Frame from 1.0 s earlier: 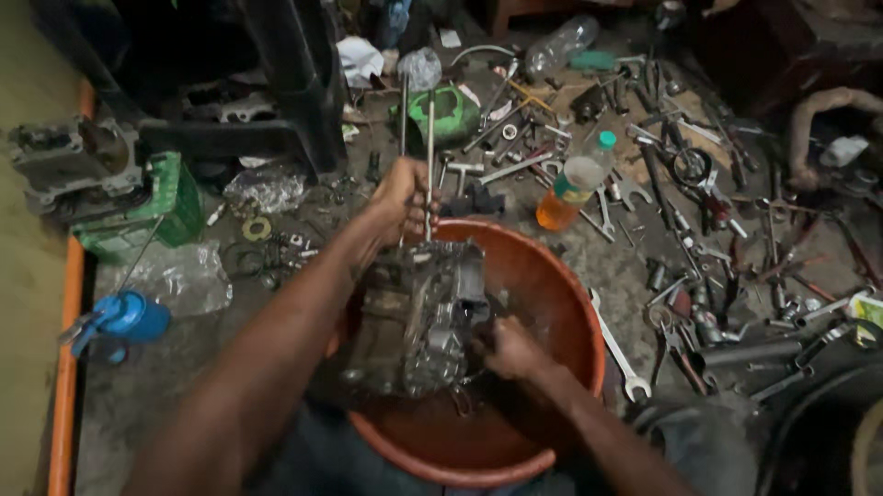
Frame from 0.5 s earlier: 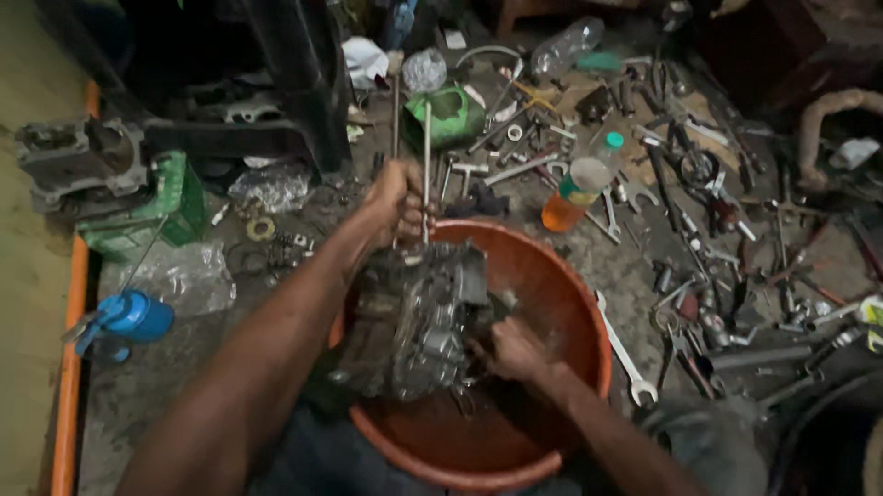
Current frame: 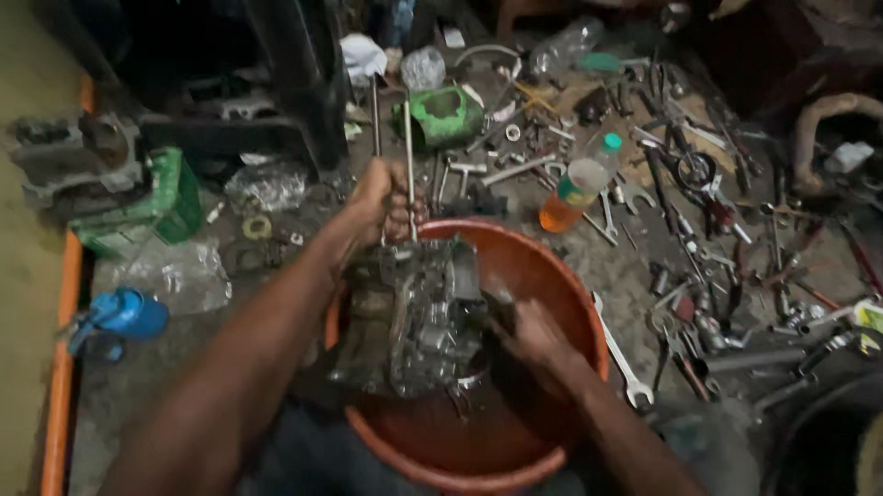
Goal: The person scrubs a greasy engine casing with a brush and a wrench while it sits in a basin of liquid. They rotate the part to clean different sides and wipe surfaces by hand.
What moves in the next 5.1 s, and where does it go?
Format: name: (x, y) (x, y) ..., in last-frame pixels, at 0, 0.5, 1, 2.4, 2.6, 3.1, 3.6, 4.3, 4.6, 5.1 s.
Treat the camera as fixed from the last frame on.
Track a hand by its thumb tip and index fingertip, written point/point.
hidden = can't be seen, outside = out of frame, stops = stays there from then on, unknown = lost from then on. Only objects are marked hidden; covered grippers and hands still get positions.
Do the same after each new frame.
small dark scrubbing brush: (499, 311) (486, 314) (476, 326) hidden hidden (430, 357) (434, 354) (476, 319) (496, 314) hidden
left hand: (402, 182)/(411, 194) (406, 183)/(418, 198) (411, 176)/(417, 194) (395, 183)/(406, 194) (395, 177)/(407, 194) (400, 182)/(414, 196) (401, 182)/(412, 194) (392, 185)/(402, 197) (388, 181)/(402, 195) (375, 194)/(374, 200)
right hand: (480, 335)/(480, 332) (475, 339)/(474, 323) (460, 330)/(470, 330) (445, 391)/(441, 367) (475, 402)/(452, 364) (439, 375)/(433, 361) (435, 365)/(441, 360) (485, 335)/(472, 313) (512, 336)/(510, 327) (465, 316)/(469, 305)

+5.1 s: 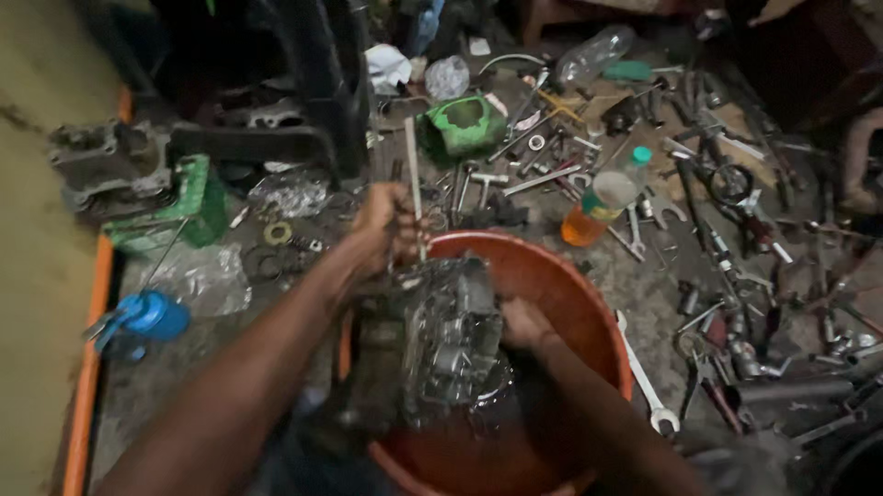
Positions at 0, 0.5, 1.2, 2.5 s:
greasy metal engine casing with long studs: (421, 338) (392, 352) (411, 339) (415, 328)
left hand: (403, 205)/(403, 212) (384, 198)/(393, 205) (406, 187)/(412, 198) (409, 185)/(423, 201)
right hand: (490, 328)/(494, 317) (482, 323)/(474, 307) (444, 366)/(442, 333) (431, 382)/(435, 339)

